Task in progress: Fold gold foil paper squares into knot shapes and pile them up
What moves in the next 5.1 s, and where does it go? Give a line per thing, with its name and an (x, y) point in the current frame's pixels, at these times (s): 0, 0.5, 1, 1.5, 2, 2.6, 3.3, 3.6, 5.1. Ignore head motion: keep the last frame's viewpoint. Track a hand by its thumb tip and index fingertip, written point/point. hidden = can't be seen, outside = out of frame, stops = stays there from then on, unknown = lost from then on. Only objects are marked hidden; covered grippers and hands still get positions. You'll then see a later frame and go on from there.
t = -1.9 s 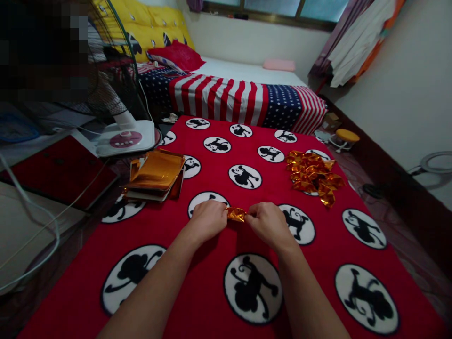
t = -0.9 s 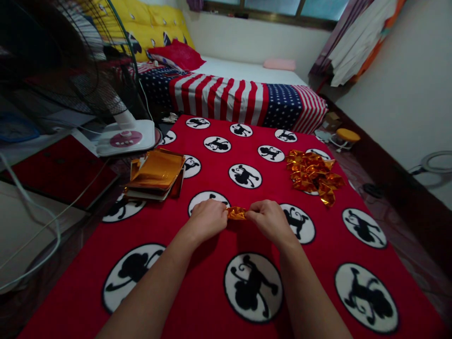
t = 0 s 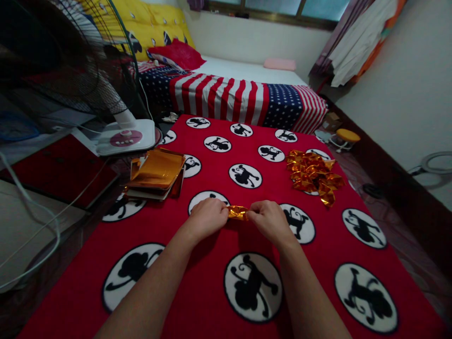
folded gold foil knot: (238, 213) (235, 205) stops
left hand: (226, 209)/(225, 218) (224, 202)/(223, 208) (228, 200)/(225, 208) (227, 199)/(225, 207) (229, 201)/(227, 208) stops
right hand: (252, 213)/(255, 222) (247, 208)/(250, 218) (248, 209)/(249, 217) (248, 207)/(249, 215) stops

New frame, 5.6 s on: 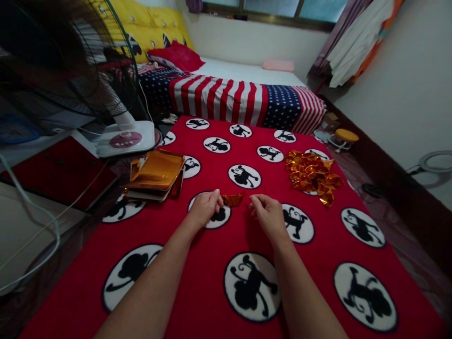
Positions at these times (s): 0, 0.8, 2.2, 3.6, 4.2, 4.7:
left hand: (219, 190)/(222, 206) (220, 190)/(221, 188) (223, 201)/(222, 205) (227, 203)/(226, 208) (222, 190)/(219, 208) (225, 199)/(222, 207)
right hand: (252, 196)/(248, 202) (246, 201)/(240, 197) (245, 201)/(242, 201) (245, 202)/(240, 201) (246, 202)/(243, 207) (244, 202)/(243, 204)

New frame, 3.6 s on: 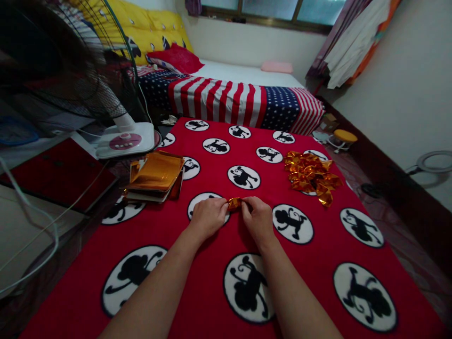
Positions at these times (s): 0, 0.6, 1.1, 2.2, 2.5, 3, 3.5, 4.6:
folded gold foil knot: (234, 203) (230, 200) (232, 201) (234, 204) (232, 202) (234, 202) (235, 200) (306, 197)
left hand: (227, 204)/(225, 209) (221, 191)/(219, 208) (224, 199)/(222, 208) (226, 201)/(223, 208) (224, 198)/(223, 207) (222, 193)/(222, 206) (225, 199)/(223, 208) (228, 198)/(226, 207)
right hand: (245, 203)/(240, 201) (246, 203)/(243, 208) (244, 203)/(243, 204) (245, 204)/(241, 205) (245, 204)/(241, 206) (249, 202)/(246, 204) (250, 201)/(247, 201) (321, 197)/(323, 197)

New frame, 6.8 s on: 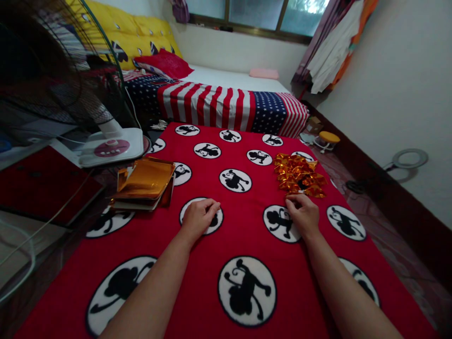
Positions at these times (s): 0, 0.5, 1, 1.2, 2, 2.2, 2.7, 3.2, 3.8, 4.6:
right hand: (288, 200)/(286, 199) (276, 199)/(270, 193) (266, 191)/(263, 182) (259, 186)/(258, 174) (256, 176)/(262, 167) (254, 183)/(255, 176) (288, 197)/(286, 193) (282, 196)/(279, 193) (311, 183)/(315, 174) (225, 209)/(223, 204)

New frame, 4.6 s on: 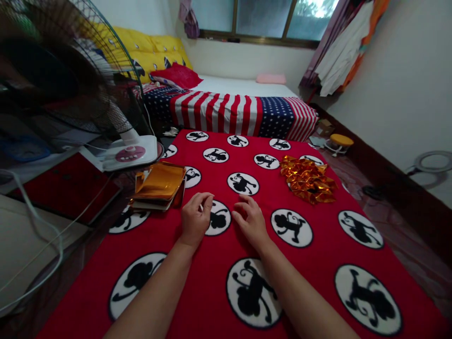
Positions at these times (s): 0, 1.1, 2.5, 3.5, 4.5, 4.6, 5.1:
gold foil square with white backing: (161, 181) (162, 185) (231, 211) (225, 202) (243, 219) (244, 217) (237, 215)
left hand: (211, 197)/(213, 197) (150, 202)/(146, 203) (237, 246)/(236, 233) (217, 209)/(217, 202) (226, 228)/(225, 199) (226, 229)/(227, 200) (228, 228)/(228, 204)
right hand: (234, 211)/(231, 205) (236, 211)/(232, 208) (250, 220)/(241, 213) (259, 206)/(257, 199) (254, 212)/(252, 206) stops

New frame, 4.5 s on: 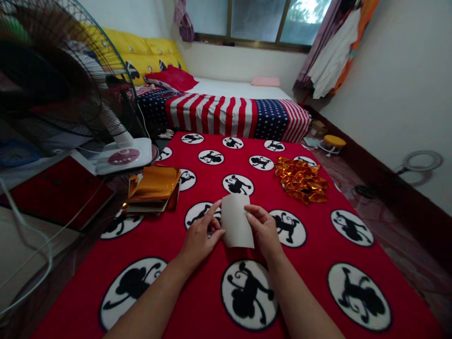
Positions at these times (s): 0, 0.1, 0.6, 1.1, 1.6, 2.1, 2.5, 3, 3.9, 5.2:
gold foil square with white backing: (237, 221) (238, 219) (231, 217) (228, 225) (229, 224) (227, 219) (228, 223) (230, 221) (227, 223) (226, 224)
left hand: (221, 230)/(219, 202) (221, 231)/(222, 203) (223, 231)/(223, 206) (219, 231)/(220, 204) (219, 229)/(227, 220) (222, 237)/(226, 236) (220, 225)/(220, 223) (218, 217)/(215, 219) (219, 221)/(216, 207) (222, 219)/(212, 215)
right hand: (248, 214)/(247, 208) (249, 214)/(249, 207) (248, 216)/(248, 206) (245, 218)/(243, 211) (247, 229)/(235, 217) (242, 235)/(233, 234) (239, 223)/(241, 232) (244, 216)/(244, 224) (245, 218)/(244, 222) (240, 213)/(241, 219)

